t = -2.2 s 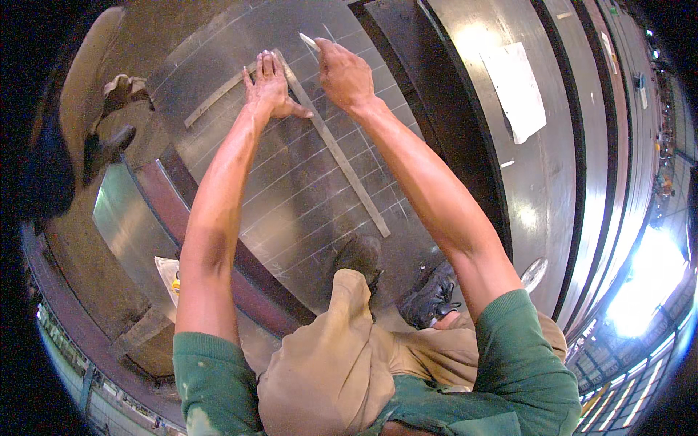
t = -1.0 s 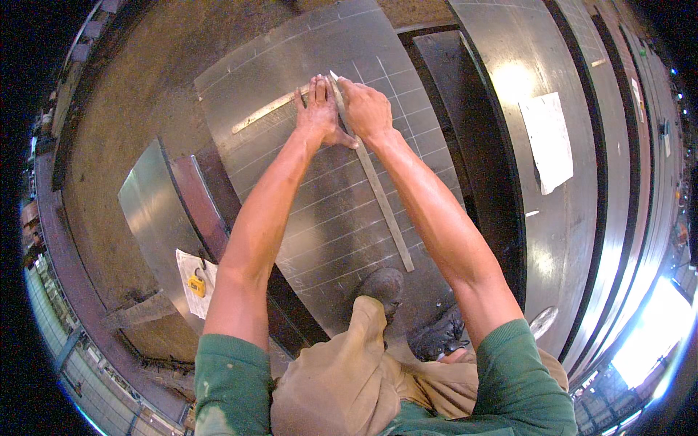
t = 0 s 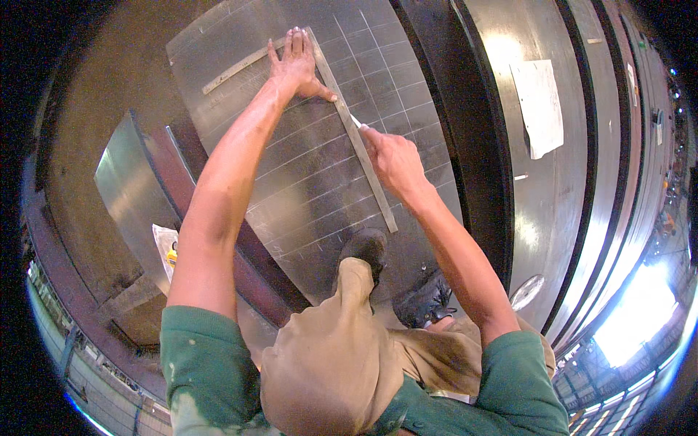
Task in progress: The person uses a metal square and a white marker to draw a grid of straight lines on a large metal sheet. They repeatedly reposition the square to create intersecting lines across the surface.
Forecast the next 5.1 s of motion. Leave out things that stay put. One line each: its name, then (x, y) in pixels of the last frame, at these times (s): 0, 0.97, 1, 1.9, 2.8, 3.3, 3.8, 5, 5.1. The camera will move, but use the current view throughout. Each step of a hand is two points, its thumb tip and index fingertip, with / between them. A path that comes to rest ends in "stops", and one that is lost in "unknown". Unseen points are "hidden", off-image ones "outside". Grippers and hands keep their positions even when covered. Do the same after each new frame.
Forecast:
L-shaped metal square: (347, 119) hidden hidden (342, 109) (339, 151) (420, 364) (418, 349) (286, 134) (282, 139)
white chalk marker: (358, 123) (399, 227) (399, 227) (438, 236) (575, 198) (539, 218) (529, 216) (356, 264) (353, 262)
right hand: (374, 146)/(366, 129) (414, 251)/(406, 231) (414, 251)/(406, 231) (443, 248)/(445, 235) (584, 219)/(579, 212) (567, 203)/(556, 196) (554, 195)/(545, 193) (347, 264)/(358, 256) (343, 261)/(354, 253)

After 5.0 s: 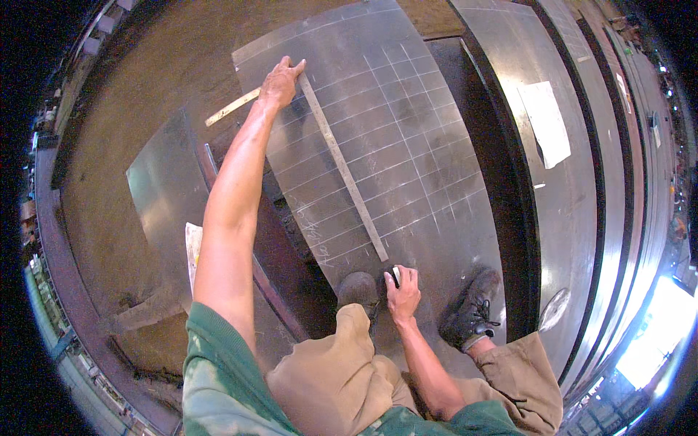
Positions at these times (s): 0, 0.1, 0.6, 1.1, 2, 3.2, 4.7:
white chalk marker: (397, 275) (394, 272) (392, 268) (392, 268) (394, 264) stops
right hand: (388, 275)/(398, 267) (384, 271)/(395, 262) (383, 267)/(393, 260) (381, 266)/(392, 259) (387, 262)/(396, 258) stops

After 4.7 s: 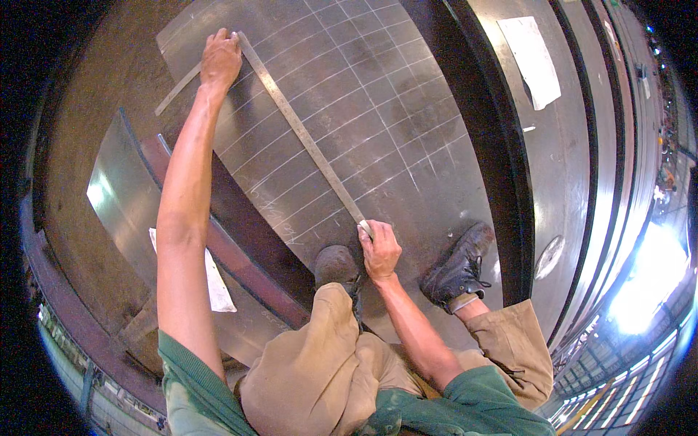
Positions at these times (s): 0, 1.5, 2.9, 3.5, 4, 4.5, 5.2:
white chalk marker: (366, 229) (367, 229) (369, 228) (369, 229) (372, 228) (362, 109) (252, 29)
left hand: (238, 41)/(234, 35) (235, 41)/(236, 36) (251, 50)/(236, 38) (266, 84)/(237, 33) (270, 89)/(237, 33) stops
right hand: (363, 229)/(369, 223) (363, 229)/(370, 225) (362, 228)/(370, 223) (362, 228)/(370, 223) (366, 227)/(374, 224) (356, 95)/(364, 101) (263, 39)/(261, 29)

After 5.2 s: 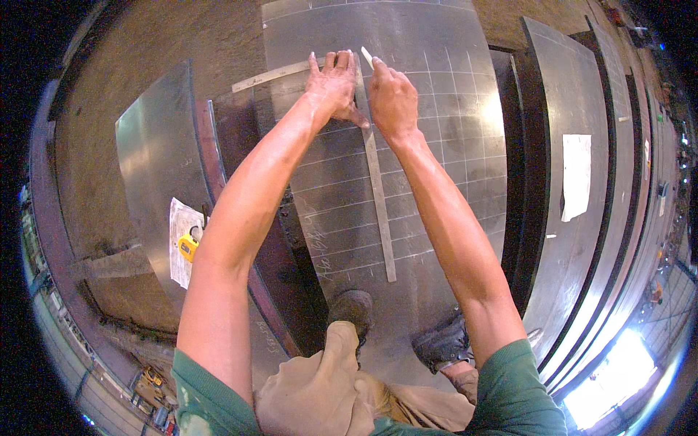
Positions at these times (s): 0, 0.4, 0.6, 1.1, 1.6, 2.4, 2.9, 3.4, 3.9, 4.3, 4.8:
L-shaped metal square: (371, 150) (371, 150) (371, 149) (371, 149) (373, 148) (371, 148) (371, 148) (374, 139) (356, 145) (386, 172) (429, 373)
white chalk marker: (369, 58) (363, 59) (363, 68) (378, 135) (388, 189) (399, 276) (405, 311) (426, 331) (501, 354) (540, 337) (475, 279)
left hand: (359, 128)/(349, 52) (357, 127)/(350, 51) (359, 127)/(350, 52) (361, 123)/(349, 52) (363, 122)/(351, 52) (361, 121)/(347, 50) (360, 119)/(348, 49) (351, 71)/(353, 60) (333, 51)/(346, 22) (360, 13)/outside (427, 434)/(503, 382)
right hand: (376, 75)/(376, 62) (370, 76)/(368, 68) (372, 86)/(371, 81) (388, 155)/(385, 143) (400, 217)/(397, 196) (406, 305)/(403, 283) (410, 319)/(410, 310) (427, 337)/(431, 333) (505, 364)/(509, 355) (547, 349)/(547, 347) (470, 288)/(471, 286)

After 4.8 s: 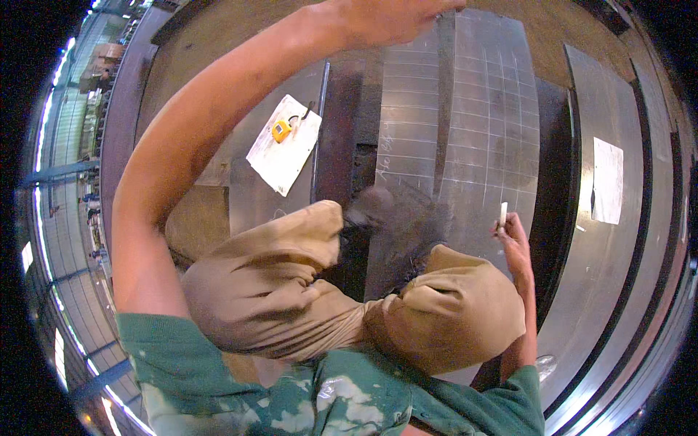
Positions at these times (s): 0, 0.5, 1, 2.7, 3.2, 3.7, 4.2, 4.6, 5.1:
L-shaped metal square: (446, 93) (423, 92) (428, 84) (420, 100) stops
white chalk marker: (503, 217) (448, 207) (438, 206) (403, 219) (403, 218) (402, 217) (401, 213) stops
left hand: (430, 8)/(447, 4) (401, 12)/outside (402, 14)/(413, 6) (416, 45)/(419, 43) stops
right hand: (497, 226)/(498, 224) (438, 206)/(443, 197) (437, 204)/(448, 199) (408, 208)/(416, 209) stops

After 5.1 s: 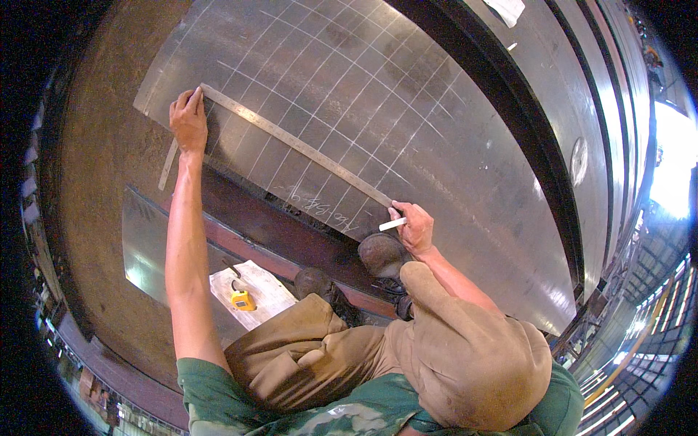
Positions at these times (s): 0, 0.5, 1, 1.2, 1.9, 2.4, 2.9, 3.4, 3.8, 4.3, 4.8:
white chalk marker: (393, 223) (396, 222) (395, 222) (394, 223) (392, 223) (394, 222) (396, 221) (315, 102) (216, 81) (213, 86) (256, 110)
left hand: (200, 95)/(199, 86) (202, 97)/(202, 87) (203, 99)/(202, 87) (204, 99)/(202, 87) (202, 97)/(200, 89) (255, 120)/(202, 87) (258, 127)/(201, 87) stops
right hand: (391, 212)/(397, 205) (393, 210)/(397, 206) (391, 210)/(395, 205) (393, 211)/(396, 207) (392, 211)/(395, 207) (392, 210)/(395, 207) (391, 210)/(396, 204) (335, 113)/(336, 106) (232, 91)/(225, 78) (231, 94)/(222, 85) (277, 122)/(272, 114)

